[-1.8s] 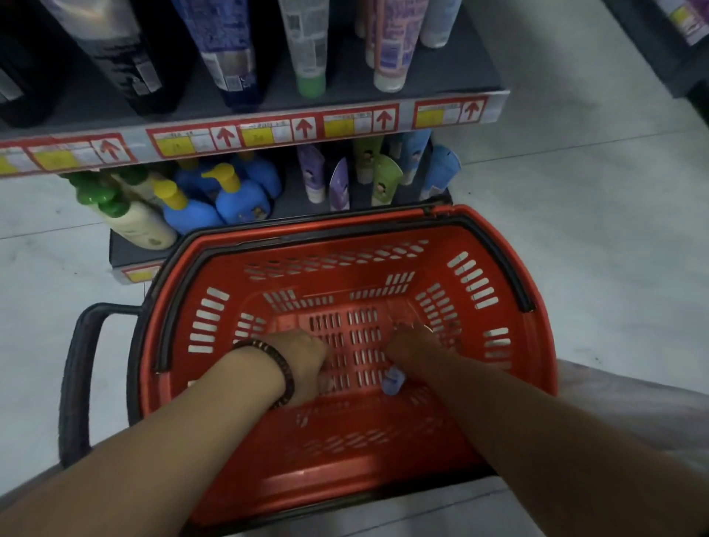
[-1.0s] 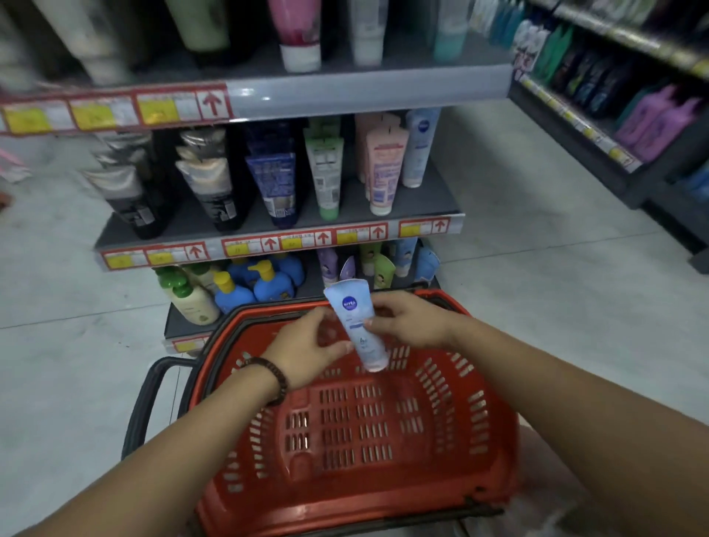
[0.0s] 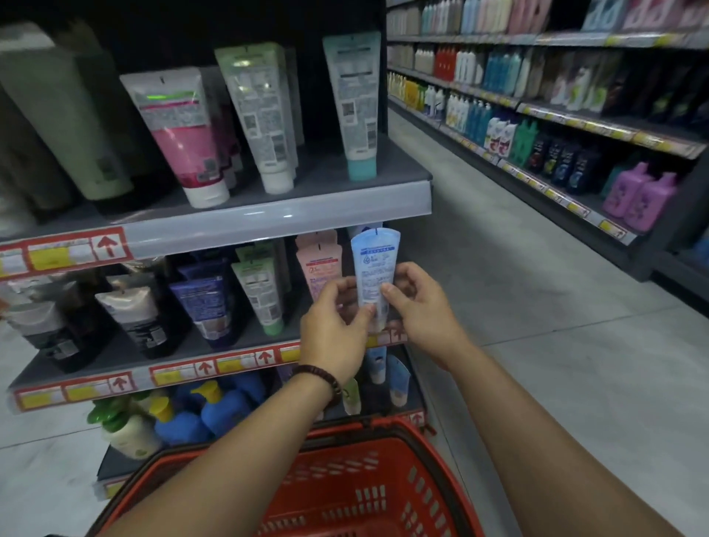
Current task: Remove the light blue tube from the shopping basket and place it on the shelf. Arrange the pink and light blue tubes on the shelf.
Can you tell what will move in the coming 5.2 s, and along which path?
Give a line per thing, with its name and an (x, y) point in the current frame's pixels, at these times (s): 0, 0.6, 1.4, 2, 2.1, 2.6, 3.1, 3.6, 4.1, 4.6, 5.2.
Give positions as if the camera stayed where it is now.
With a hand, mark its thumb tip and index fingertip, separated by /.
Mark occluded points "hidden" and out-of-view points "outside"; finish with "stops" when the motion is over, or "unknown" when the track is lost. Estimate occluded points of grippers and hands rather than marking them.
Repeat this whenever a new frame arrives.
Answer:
pink Nivea tube: (322, 271) (322, 271) (322, 271) (322, 271) (322, 271) (325, 280) (327, 287) (254, 342) (216, 337) (225, 337) (223, 337)
pink Nivea tube: (317, 239) (317, 239) (317, 239) (317, 239) (317, 239) (317, 239) (317, 239) (319, 267) (324, 268) (313, 271) (325, 268)
left hand: (369, 304)/(361, 282) (376, 320)/(366, 281) (386, 329)/(372, 284) (353, 328)/(339, 311) (350, 319)/(328, 310) (349, 300)/(311, 303) (346, 308)/(314, 299) (278, 380)/(243, 370) (246, 374)/(208, 371) (255, 373)/(218, 366) (248, 375)/(215, 366)
right hand: (386, 286)/(382, 280) (382, 277)/(380, 269) (390, 309)/(397, 285) (362, 302)/(390, 288) (361, 303)/(390, 287) (358, 304)/(390, 290) (393, 289)/(408, 283) (320, 296)/(328, 279) (314, 291)/(326, 278) (295, 284)/(327, 280) (307, 294)/(342, 282)

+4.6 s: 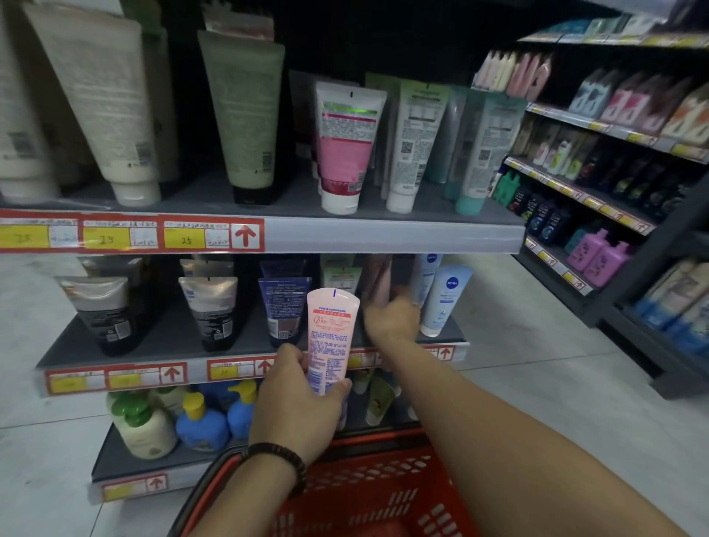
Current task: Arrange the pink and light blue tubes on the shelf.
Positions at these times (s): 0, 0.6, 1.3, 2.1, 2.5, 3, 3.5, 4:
pink Nivea tube: (329, 338) (321, 338) (350, 354) (398, 297) stops
light green tube: (341, 279) (341, 279) (341, 279) (341, 279) (341, 279) (341, 279) (341, 279) (338, 297)
left hand: (346, 376)/(313, 366) (336, 377)/(306, 365) (352, 383)/(356, 371) (334, 411)/(316, 425) (326, 424)/(299, 432) (324, 427)/(298, 429) (322, 427)/(298, 427) (311, 431)/(286, 427)
right hand: (361, 292)/(385, 292) (365, 303)/(396, 295) (348, 370)/(346, 342) (375, 293)/(407, 289) (378, 292)/(406, 290) (375, 313)/(405, 295) (376, 305)/(407, 296) (316, 313)/(354, 305)

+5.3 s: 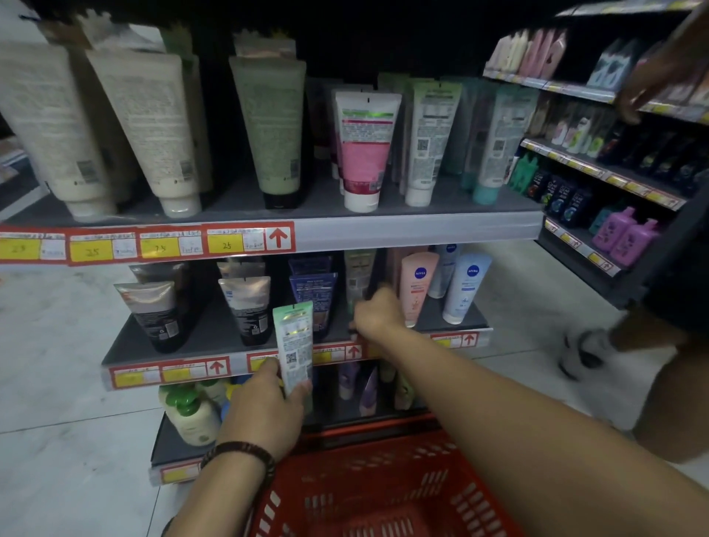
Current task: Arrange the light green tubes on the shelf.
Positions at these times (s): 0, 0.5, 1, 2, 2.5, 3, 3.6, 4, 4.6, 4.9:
light green tube: (296, 350) (282, 337) (281, 336) (291, 333) (328, 342) (368, 314) (348, 296) (345, 296) (323, 293) (323, 293)
light green tube: (359, 277) (360, 276) (359, 277) (360, 279) (357, 262) stops
left hand: (305, 375)/(295, 365) (290, 360)/(281, 352) (293, 361)/(283, 348) (302, 358)/(293, 349) (336, 376)/(314, 361) (338, 387)/(336, 382) (336, 394)/(332, 395) (339, 397)/(335, 397) (323, 410)/(318, 407) (293, 392)/(278, 378)
right hand: (353, 304)/(365, 294) (344, 287)/(361, 292) (345, 299)/(369, 291) (353, 308)/(360, 303) (324, 343)/(332, 334) (358, 308)/(386, 294) (351, 296)/(380, 280) (358, 301)/(383, 287) (321, 288)/(328, 262) (328, 285)/(323, 285)

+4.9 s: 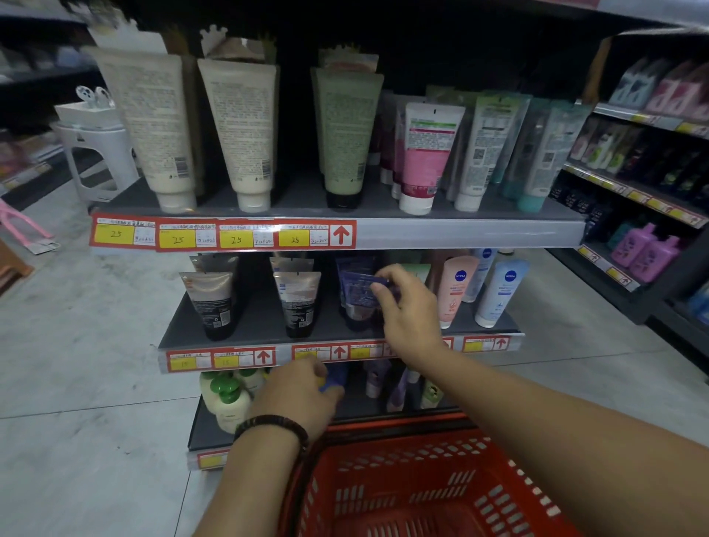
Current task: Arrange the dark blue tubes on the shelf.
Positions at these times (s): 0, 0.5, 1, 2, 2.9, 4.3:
dark blue Nivea tube: (361, 299) (319, 365) (310, 377) (311, 381) (315, 368) (346, 342)
dark blue Nivea tube: (354, 264) (354, 264) (355, 282) (351, 283) (353, 279) (345, 265)
left hand: (343, 382)/(326, 369) (327, 373)/(321, 354) (310, 387)/(306, 363) (315, 392)/(306, 368) (316, 380)/(309, 363) (350, 360)/(332, 340)
right hand: (377, 282)/(373, 281) (351, 315)/(340, 310) (348, 301)/(355, 287) (339, 310)/(362, 298) (343, 295)/(357, 301) (354, 310)/(355, 313)

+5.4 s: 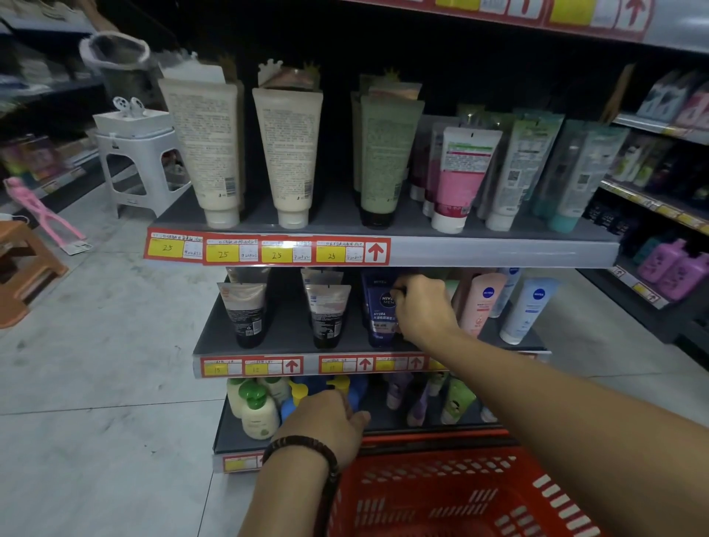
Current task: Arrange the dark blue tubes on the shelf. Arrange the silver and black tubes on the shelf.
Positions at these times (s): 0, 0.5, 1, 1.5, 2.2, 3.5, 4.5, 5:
silver and black tube: (328, 314) (328, 314) (323, 318) (300, 358) (286, 426) (289, 424) (298, 394) (310, 385)
silver and black tube: (322, 277) (322, 277) (322, 277) (322, 277) (323, 295) (319, 294) (312, 285) (312, 285)
left hand: (368, 406)/(351, 416) (365, 410)/(348, 424) (343, 405)/(325, 408) (313, 373)/(298, 353) (281, 455)/(279, 422) (294, 447)/(280, 416) (308, 431)/(287, 396) (314, 413)/(310, 387)
right hand: (395, 290)/(396, 284) (369, 303)/(375, 290) (341, 292)/(335, 299) (329, 317)/(318, 328) (330, 308)/(336, 288) (306, 318)/(337, 305) (302, 369)/(309, 374) (320, 367)/(301, 355)

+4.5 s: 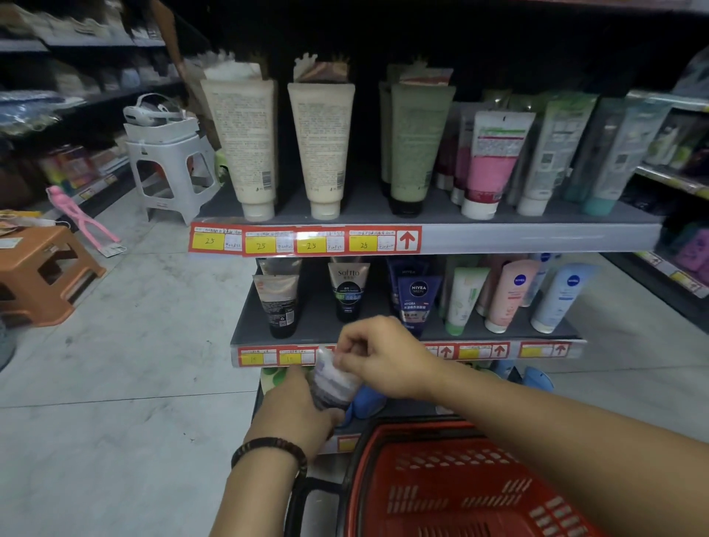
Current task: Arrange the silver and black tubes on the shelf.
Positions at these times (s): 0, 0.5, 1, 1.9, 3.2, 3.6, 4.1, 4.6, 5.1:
silver and black tube: (333, 381) (344, 371) (351, 322) (352, 304) (359, 300) stops
silver and black tube: (278, 304) (278, 304) (278, 304) (278, 304) (279, 311) (248, 346) (226, 349) (235, 352) (235, 349)
silver and black tube: (279, 267) (279, 267) (279, 267) (279, 267) (279, 267) (279, 267) (284, 284) (277, 285) (277, 285)
left hand: (345, 415)/(323, 382) (350, 399)/(345, 374) (366, 421)/(348, 421) (369, 422)/(347, 420) (305, 366)/(284, 364) (275, 352)/(245, 345) (244, 359)/(209, 361) (253, 363)/(217, 361) (254, 362)/(219, 359)
right hand: (337, 355)/(344, 360) (356, 354)/(337, 341) (356, 291)/(353, 296) (356, 277)/(353, 266) (294, 282)/(285, 283) (268, 311)/(263, 324) (284, 292)/(305, 276) (271, 296)/(284, 290) (265, 309)/(275, 298)

